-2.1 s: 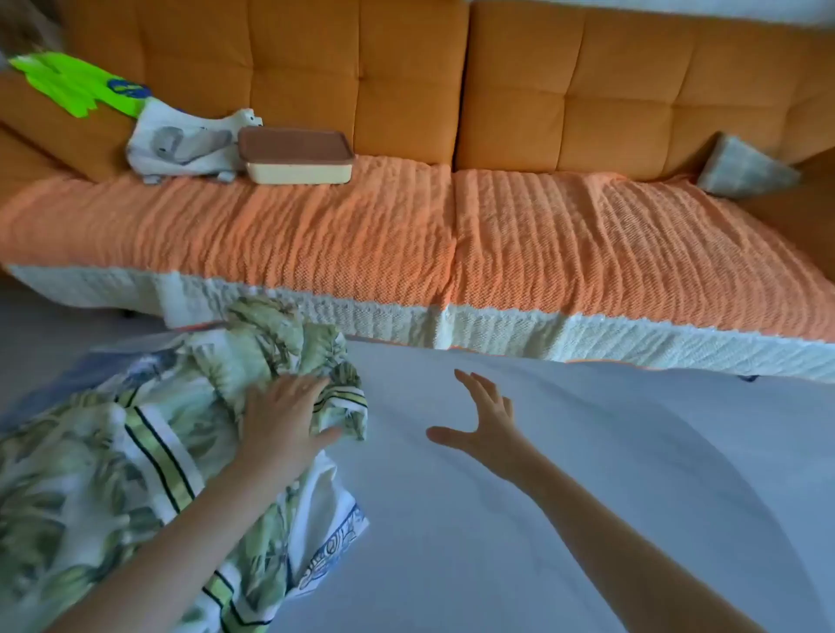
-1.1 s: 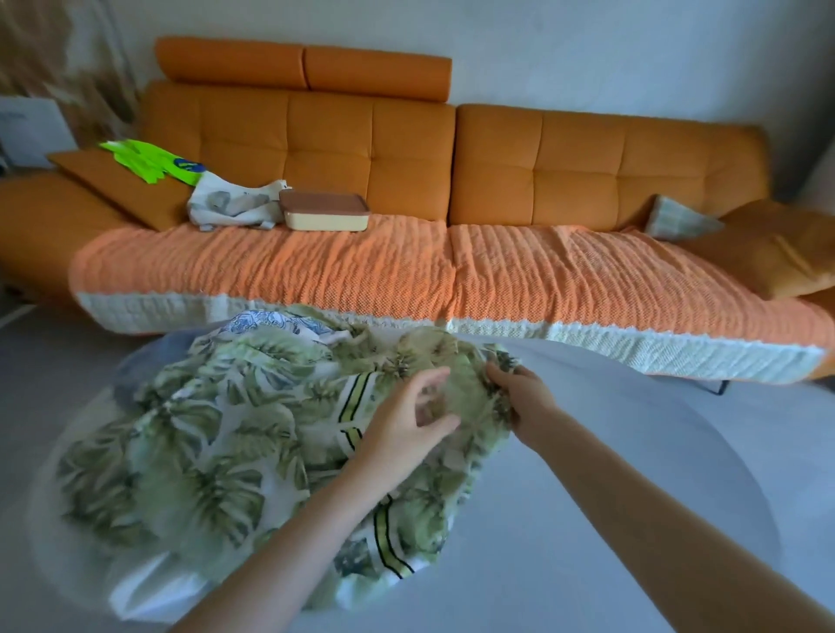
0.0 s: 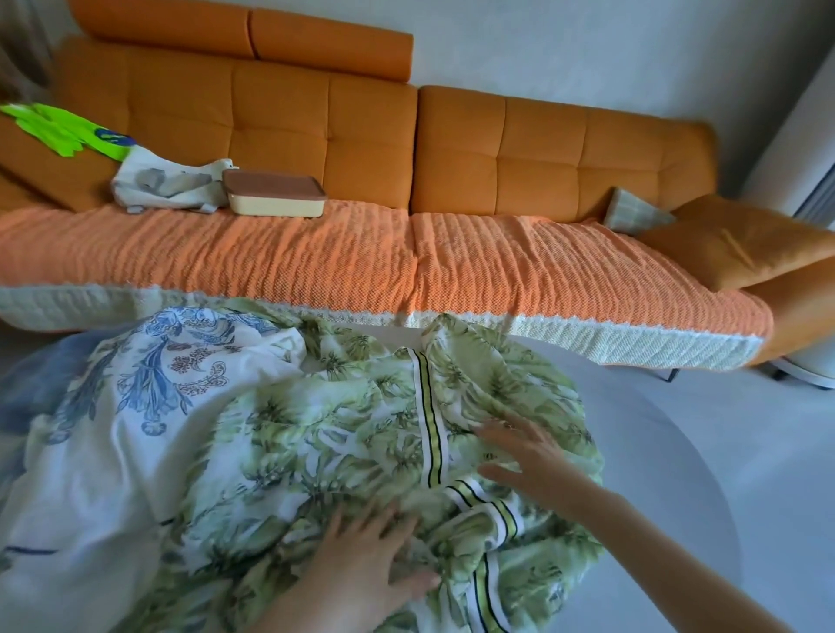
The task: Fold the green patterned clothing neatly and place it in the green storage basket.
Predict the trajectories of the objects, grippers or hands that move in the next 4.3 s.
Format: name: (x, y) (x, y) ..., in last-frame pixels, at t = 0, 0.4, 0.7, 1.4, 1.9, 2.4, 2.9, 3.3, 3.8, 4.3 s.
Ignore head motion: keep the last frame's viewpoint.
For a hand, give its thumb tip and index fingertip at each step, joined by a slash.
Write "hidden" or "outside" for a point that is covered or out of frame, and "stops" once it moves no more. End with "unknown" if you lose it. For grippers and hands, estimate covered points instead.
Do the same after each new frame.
green leaf-patterned hooded jacket: (378, 476) (399, 486) (397, 491) (408, 504) (442, 492) (462, 503) (470, 494) (451, 490) (478, 489) (485, 480)
left hand: (448, 580)/(432, 493) (332, 456)/(364, 435) (412, 567)/(381, 577) (467, 588)/(451, 515) (435, 545)/(413, 509) (412, 446)/(415, 420) (465, 488)/(458, 494) (400, 438)/(392, 414) (402, 399)/(402, 388) (396, 408)/(393, 384)
right hand: (478, 465)/(473, 422) (522, 465)/(537, 447) outside/(452, 505) (466, 456)/(446, 419) (522, 442)/(486, 421) (576, 443)/(622, 417) (488, 411)/(468, 395) (499, 508)/(492, 458) (517, 397)/(521, 354) (525, 459)/(516, 398)

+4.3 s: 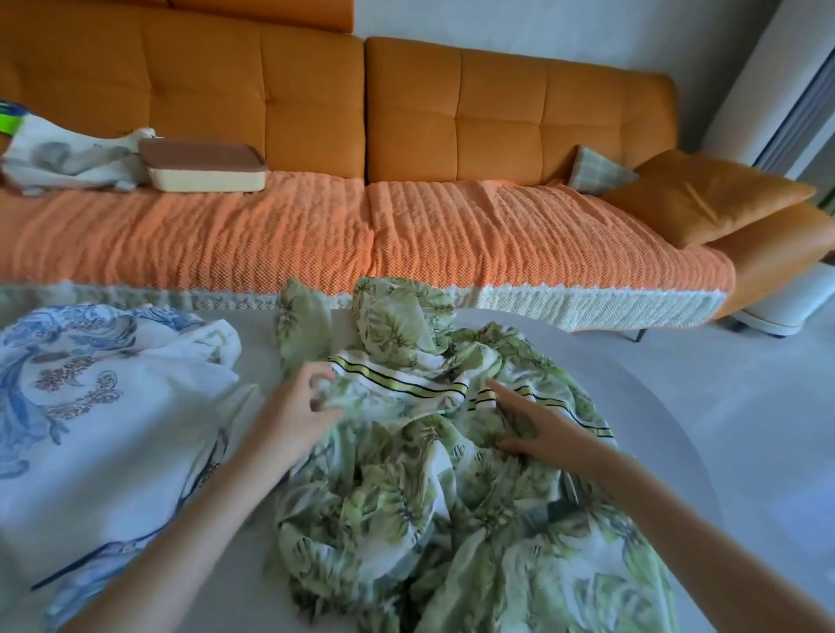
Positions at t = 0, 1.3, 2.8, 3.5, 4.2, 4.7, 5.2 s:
green leaf-patterned hooded jacket: (450, 476) (397, 454) (395, 582) (427, 532) (412, 498) (404, 487) (416, 483)
left hand: (342, 405)/(339, 378) (246, 313)/(235, 276) outside (319, 505)/(322, 449) (407, 442)/(386, 391) (398, 459)/(379, 428) (391, 443)/(378, 403)
right hand: (494, 446)/(482, 379) (526, 334)/(538, 312) (568, 626)/(533, 625) (532, 484)/(514, 460) (418, 339)/(437, 330) (419, 278)/(415, 273) (427, 374)/(434, 342)

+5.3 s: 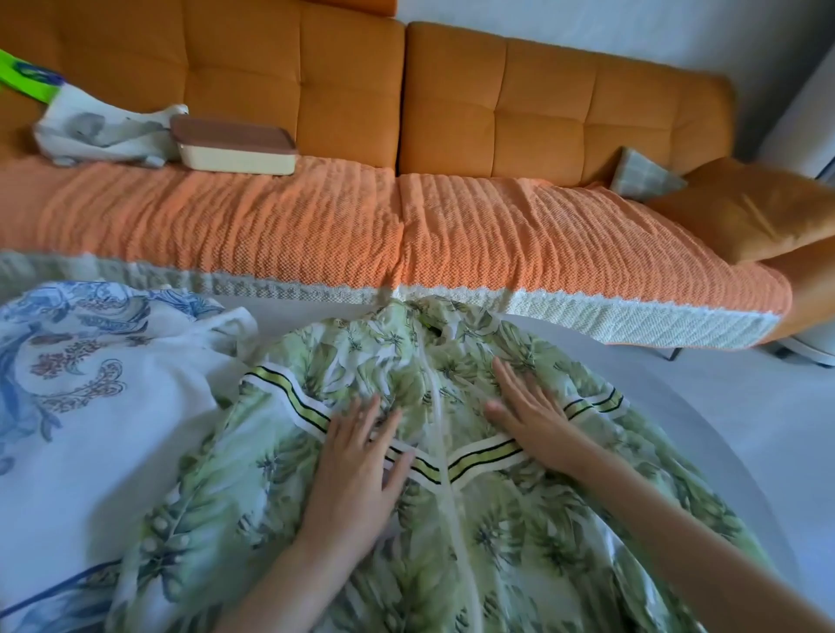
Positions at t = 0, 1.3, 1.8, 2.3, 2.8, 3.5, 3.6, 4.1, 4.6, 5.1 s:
green leaf-patterned hooded jacket: (450, 509) (475, 530) (494, 531) (501, 530) (524, 540) (417, 535) (430, 522) (406, 515) (390, 526) (406, 526)
left hand: (415, 448)/(401, 394) (242, 377)/(266, 377) (328, 451)/(323, 451) (350, 402)/(350, 432) (221, 308)/(251, 286) outside outside outside outside outside
right hand: (484, 400)/(491, 356) (291, 461)/(296, 444) (452, 428)/(427, 405) (467, 401)/(460, 407) (370, 428)/(365, 383) (58, 509)/(58, 492) (40, 490)/(38, 476) (41, 368)/(49, 363) outside outside

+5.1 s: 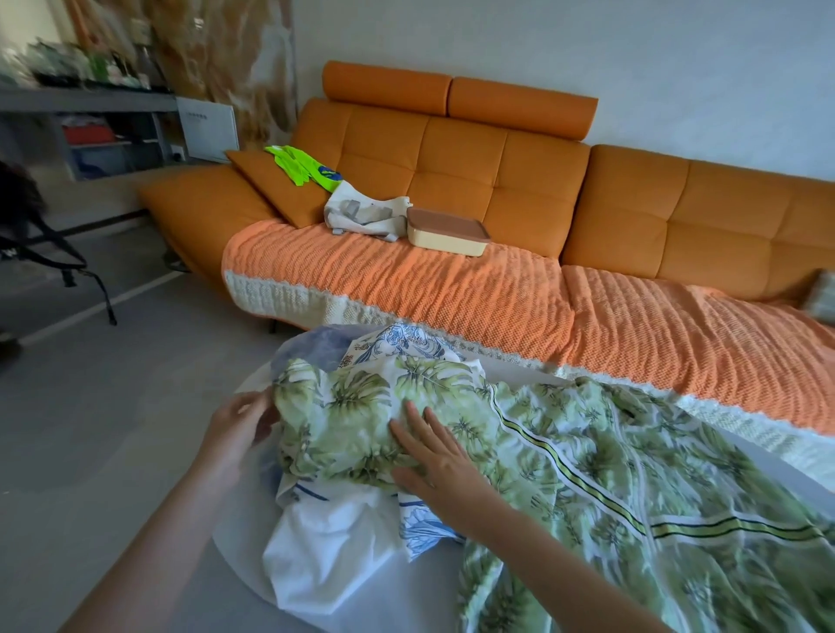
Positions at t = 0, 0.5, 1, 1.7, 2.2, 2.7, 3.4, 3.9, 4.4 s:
green leaf-patterned hooded jacket: (639, 548) (638, 555) (621, 553) (639, 569) (640, 567) (619, 563) (600, 550) (604, 564) (674, 581)
left hand: (277, 388)/(281, 399) (241, 387)/(214, 372) (530, 409)/(542, 398) (572, 434)/(552, 398) (696, 482)/(675, 450) outside outside outside outside/(814, 609)
right hand: (392, 470)/(391, 413) (398, 465)/(399, 411) (556, 441)/(555, 418) (674, 528)/(680, 483) (790, 540)/(776, 505) outside outside outside outside

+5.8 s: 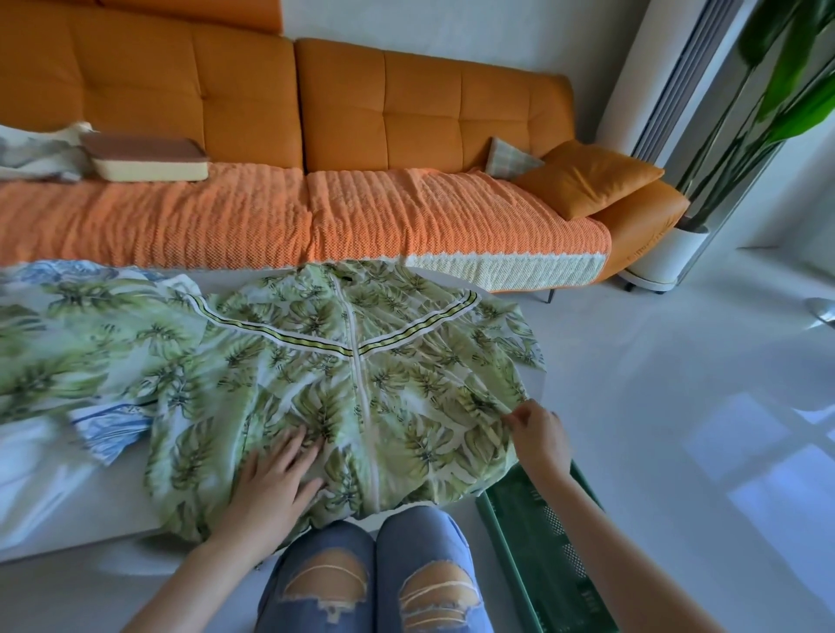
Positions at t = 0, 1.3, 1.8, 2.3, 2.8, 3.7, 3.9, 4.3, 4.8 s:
green leaf-patterned hooded jacket: (352, 398) (342, 397) (347, 404) (360, 376) (357, 395) (356, 381) (356, 375) (350, 377) (351, 381)
left hand: (328, 478)/(314, 426) (144, 502)/(183, 466) (273, 373)/(281, 357) (348, 313)/(345, 294) (349, 315)/(345, 294) (337, 254)/(319, 268) (336, 225)/(334, 227) (313, 386)/(339, 381) (340, 350)/(349, 349)
right hand: (508, 414)/(509, 421) (334, 496)/(342, 470) (353, 370)/(346, 369) (334, 258)/(345, 252) (335, 261)/(330, 265) (355, 325)/(347, 321) (375, 300)/(366, 296) (402, 300)/(396, 313) (380, 332)/(389, 330)

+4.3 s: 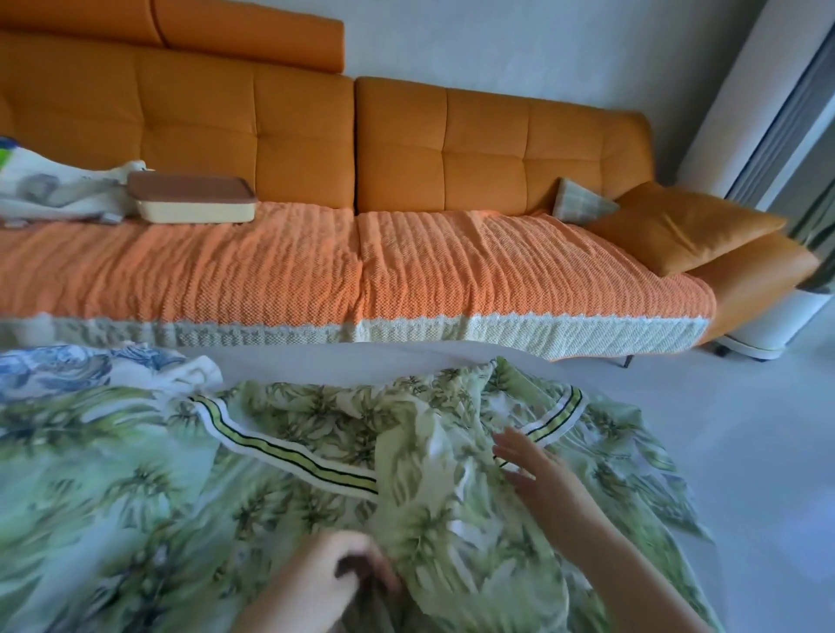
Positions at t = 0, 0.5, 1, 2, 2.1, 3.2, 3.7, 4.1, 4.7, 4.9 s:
green leaf-patterned hooded jacket: (411, 522) (415, 539) (416, 529) (420, 532) (425, 532) (420, 540) (407, 516) stops
left hand: (364, 568)/(407, 577) (408, 509)/(419, 502) (354, 405)/(323, 456) (360, 496)/(378, 473) (356, 503)/(379, 490) (421, 524)/(415, 500) (395, 432)/(369, 388) (384, 414)/(366, 379) (603, 543)/(555, 471) (630, 572)/(582, 484)
right hand: (503, 430)/(486, 437) (483, 509)/(491, 494) (484, 409)/(494, 444) (502, 498)/(498, 519) (512, 486)/(506, 490) (453, 563)/(459, 476) (436, 440)/(445, 384) (430, 428)/(438, 386) (705, 511)/(704, 526) (740, 531)/(676, 576)

